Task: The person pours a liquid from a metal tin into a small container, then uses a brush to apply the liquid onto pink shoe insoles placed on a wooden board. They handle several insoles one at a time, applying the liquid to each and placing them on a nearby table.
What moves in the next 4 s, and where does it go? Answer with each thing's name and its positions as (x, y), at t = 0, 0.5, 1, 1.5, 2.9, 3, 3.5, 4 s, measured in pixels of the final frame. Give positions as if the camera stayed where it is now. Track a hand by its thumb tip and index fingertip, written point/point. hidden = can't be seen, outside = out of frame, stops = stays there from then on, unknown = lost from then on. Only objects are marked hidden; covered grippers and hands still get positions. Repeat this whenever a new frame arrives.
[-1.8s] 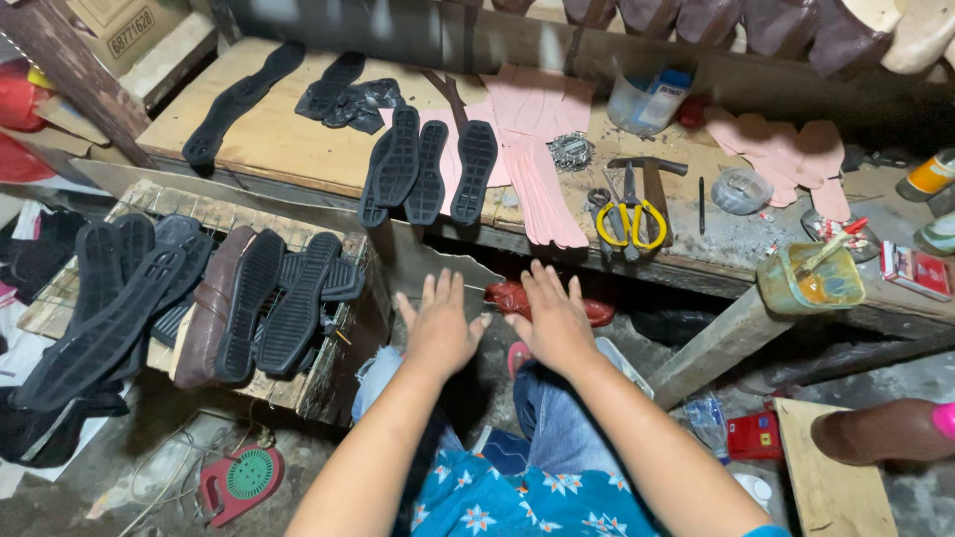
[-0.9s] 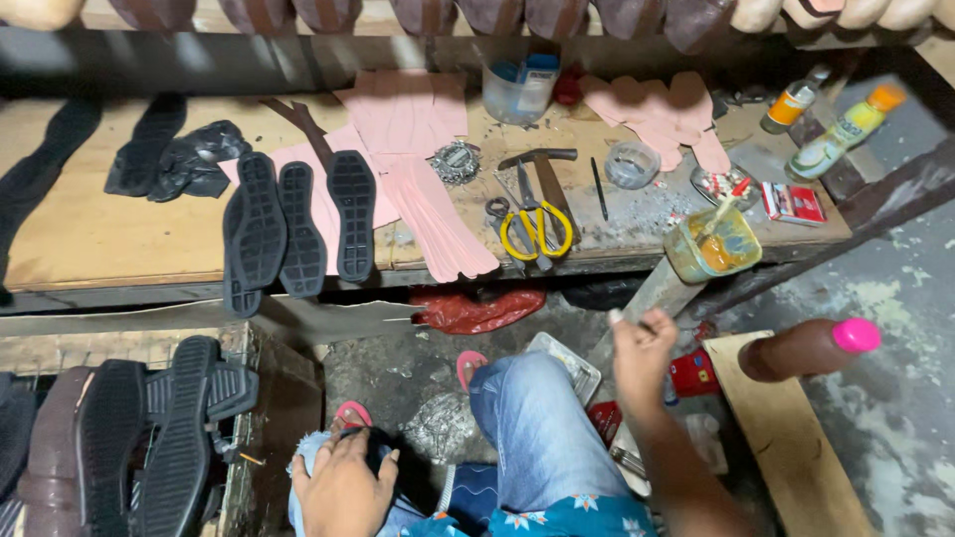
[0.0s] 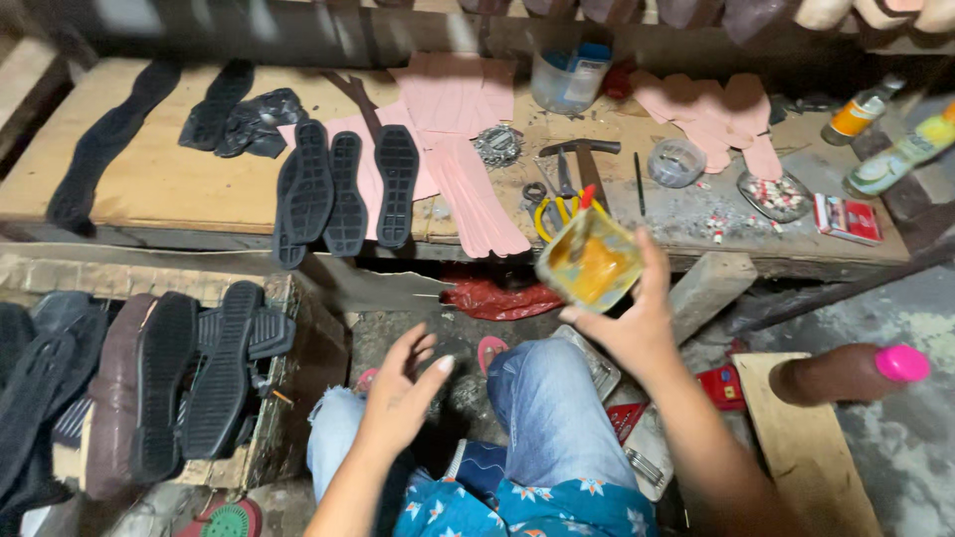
small square plastic glue container: (591, 264) (487, 358) (426, 356) (424, 370) (442, 324) (441, 309) (468, 244) (470, 210)
red-tipped glue brush: (580, 225) (509, 324) (447, 343) (414, 355) (427, 307) (426, 293) (458, 222) (456, 187)
stack of pink insoles: (477, 198) (477, 198) (477, 198) (464, 184) (541, 150) (564, 149) (565, 176) (569, 182)
left hand: (445, 364)/(425, 329) (476, 401)/(441, 332) (409, 390)/(380, 345) (400, 402)/(384, 367) (420, 350)/(407, 325) (424, 336)/(409, 313) (448, 257)/(428, 253) (452, 222)/(443, 229)
right hand: (568, 315)/(643, 234) (498, 358)/(508, 299) (491, 373)/(488, 331) (464, 258)/(460, 221) (571, 217)/(558, 185) (587, 216)/(576, 183) (575, 236)/(568, 203) (575, 250)/(566, 210)

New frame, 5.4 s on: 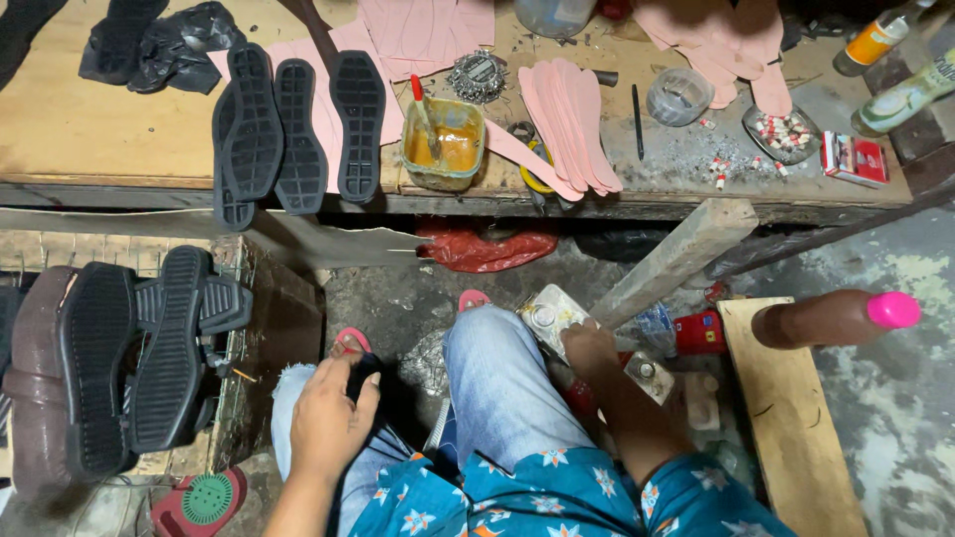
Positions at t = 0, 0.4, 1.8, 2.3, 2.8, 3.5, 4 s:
rectangular metal tin: (558, 328) (583, 319) (669, 301) (616, 273) (529, 229) (386, 299) (381, 320)
small round metal cap: (545, 316) (591, 281) (632, 318) (582, 289) (494, 237) (296, 233) (325, 274)
right hand: (563, 338)/(560, 336) (595, 328)/(594, 318) (718, 337)/(719, 325) unknown

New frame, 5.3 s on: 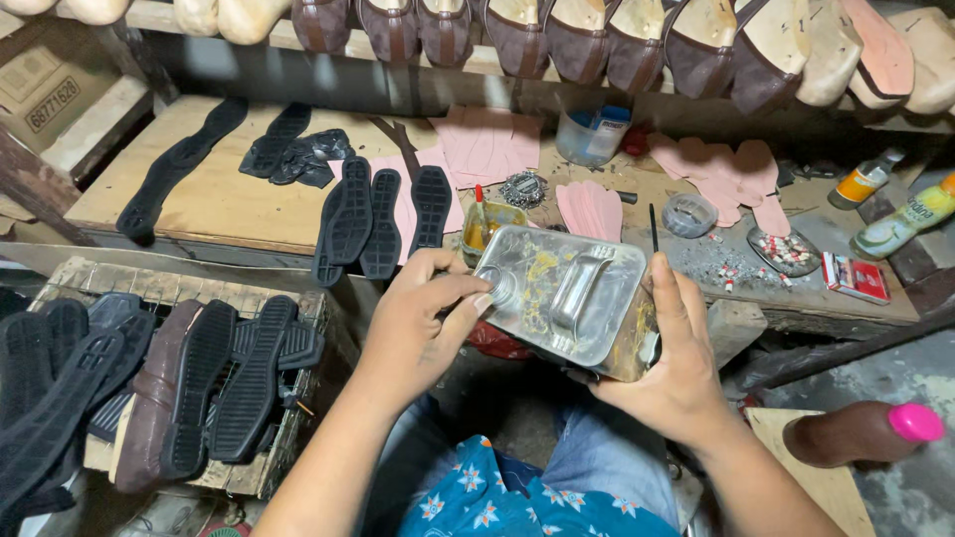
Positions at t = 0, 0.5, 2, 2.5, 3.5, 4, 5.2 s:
rectangular metal tin: (570, 303) (577, 319) (621, 151) (613, 144) (614, 144) (610, 150) (600, 145)
small round metal cap: (497, 286) (475, 287) (448, 307) (450, 307) (460, 307) stops
left hand: (475, 306)/(475, 290) (447, 283)/(460, 284) (431, 306)/(443, 307) (433, 306)/(444, 307) (442, 307)/(453, 306) (447, 308)/(459, 308) (449, 308)/(461, 310)
right hand: (596, 382)/(666, 257) (618, 383)/(675, 234) (586, 211)/(501, 156) (564, 172)/(490, 158) (556, 175)/(487, 158) (550, 180)/(481, 164) (537, 181)/(470, 167)

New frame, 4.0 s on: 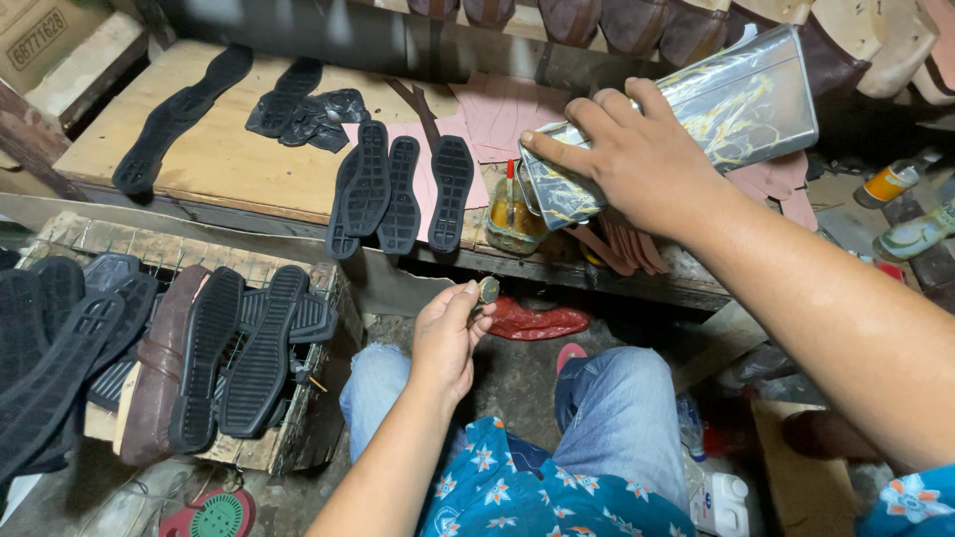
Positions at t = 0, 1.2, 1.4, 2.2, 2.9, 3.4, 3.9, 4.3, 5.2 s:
rectangular metal tin: (671, 128) (662, 121) (661, 121) stops
right hand: (599, 157)/(526, 135) (586, 157)/(514, 137) (586, 156)/(512, 138) (581, 159)/(512, 141) (579, 157)/(512, 139) (575, 162)/(510, 145) stops

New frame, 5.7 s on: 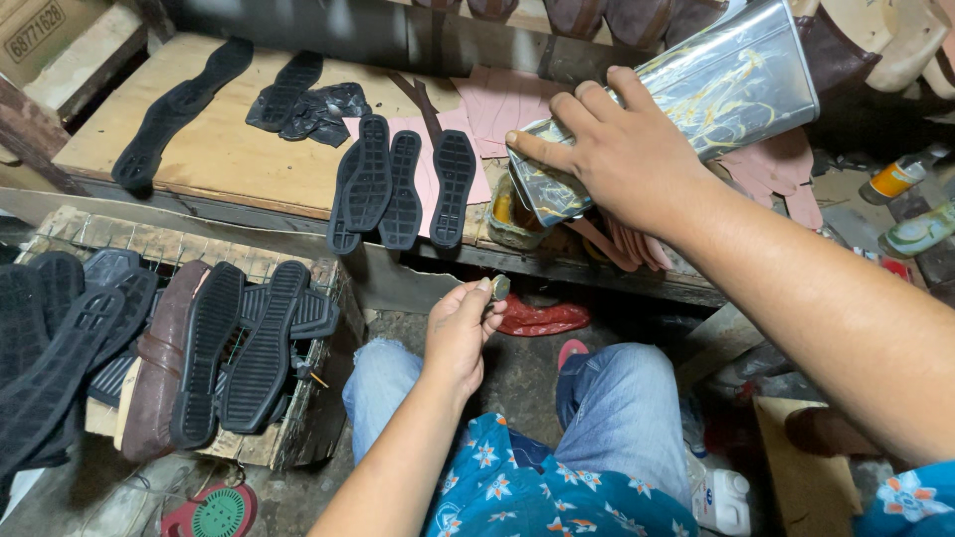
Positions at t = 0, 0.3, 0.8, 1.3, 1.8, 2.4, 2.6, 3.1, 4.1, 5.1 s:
rectangular metal tin: (666, 109) (666, 109) (661, 120) (703, 156) (699, 157) (713, 153) (729, 158) (784, 247) (635, 326) (624, 338)
small round metal cap: (500, 286) (500, 285) (502, 286) (487, 223) hidden hidden hidden (576, 120) (575, 268) hidden
left hand: (485, 283)/(496, 288) (485, 283)/(496, 286) (487, 283)/(497, 287) (482, 226)/(483, 226) (531, 172)/(532, 168) (535, 195)/(545, 186) (536, 190)/(547, 183) (560, 145)/(573, 124) (567, 268)/(568, 258) (572, 300)/(586, 269)
right hand: (578, 157)/(513, 138) (576, 155)/(514, 136) (569, 161)/(511, 142) (646, 206)/(620, 88) (648, 210)/(665, 83) (692, 212)/(760, 56) (711, 217)/(842, 63) (750, 298)/(948, 207) (622, 370)/(734, 286) (610, 401)/(716, 318)

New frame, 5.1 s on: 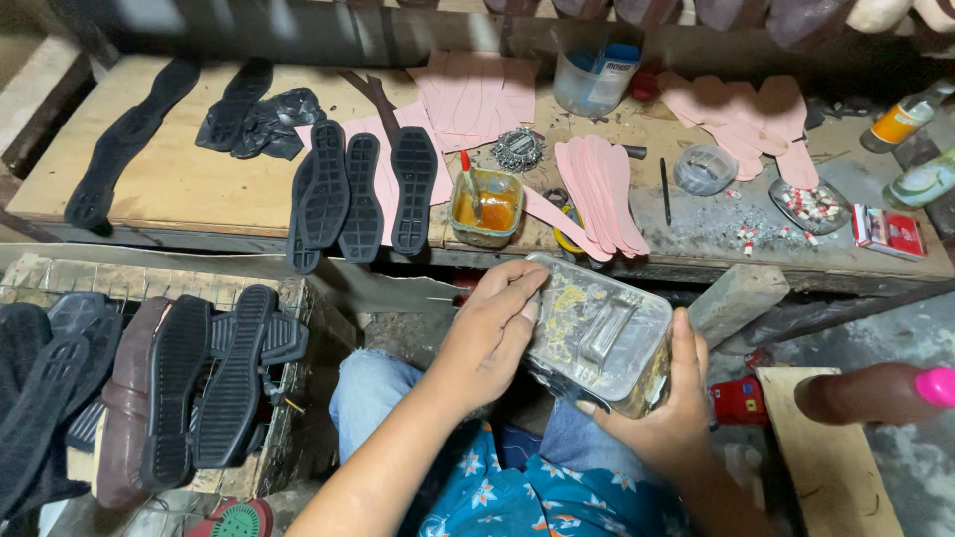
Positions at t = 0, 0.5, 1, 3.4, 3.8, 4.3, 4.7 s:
rectangular metal tin: (595, 339) (600, 341) (491, 325) hidden hidden hidden hidden
single pink insole: hidden hidden hidden hidden hidden (618, 190) (637, 184)
left hand: (528, 309)/(542, 274) (547, 339)/(543, 288) (580, 383)/(534, 267) (315, 465)/(280, 450) (415, 373)/(386, 340) (433, 354)/(408, 328) (423, 361)/(402, 334)
right hand: (588, 404)/(688, 311) (593, 405)/(693, 318) (506, 399)/(618, 312) (589, 168)/(591, 171) (581, 235)/(627, 192) (613, 216)/(653, 195) (630, 215)/(645, 188)

